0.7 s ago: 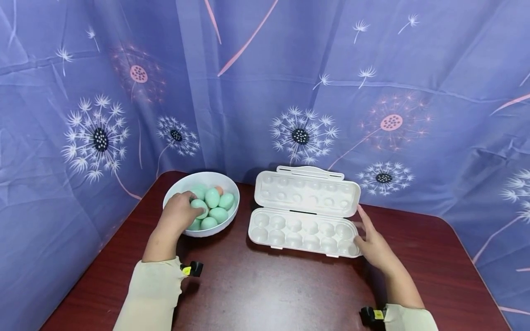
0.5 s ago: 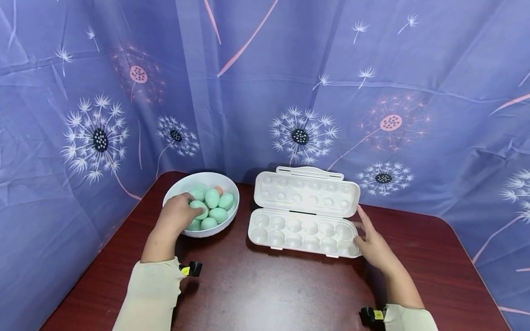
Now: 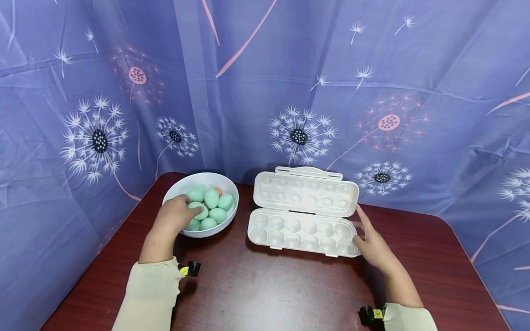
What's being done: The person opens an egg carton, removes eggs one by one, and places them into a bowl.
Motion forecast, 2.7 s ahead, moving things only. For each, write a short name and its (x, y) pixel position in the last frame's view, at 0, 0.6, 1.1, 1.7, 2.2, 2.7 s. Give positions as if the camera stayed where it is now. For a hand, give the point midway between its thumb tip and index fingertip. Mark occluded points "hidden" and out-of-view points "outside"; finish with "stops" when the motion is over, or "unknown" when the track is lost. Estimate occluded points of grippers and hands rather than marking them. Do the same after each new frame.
left hand: (198, 207) (204, 191) (225, 193) (238, 199) stops

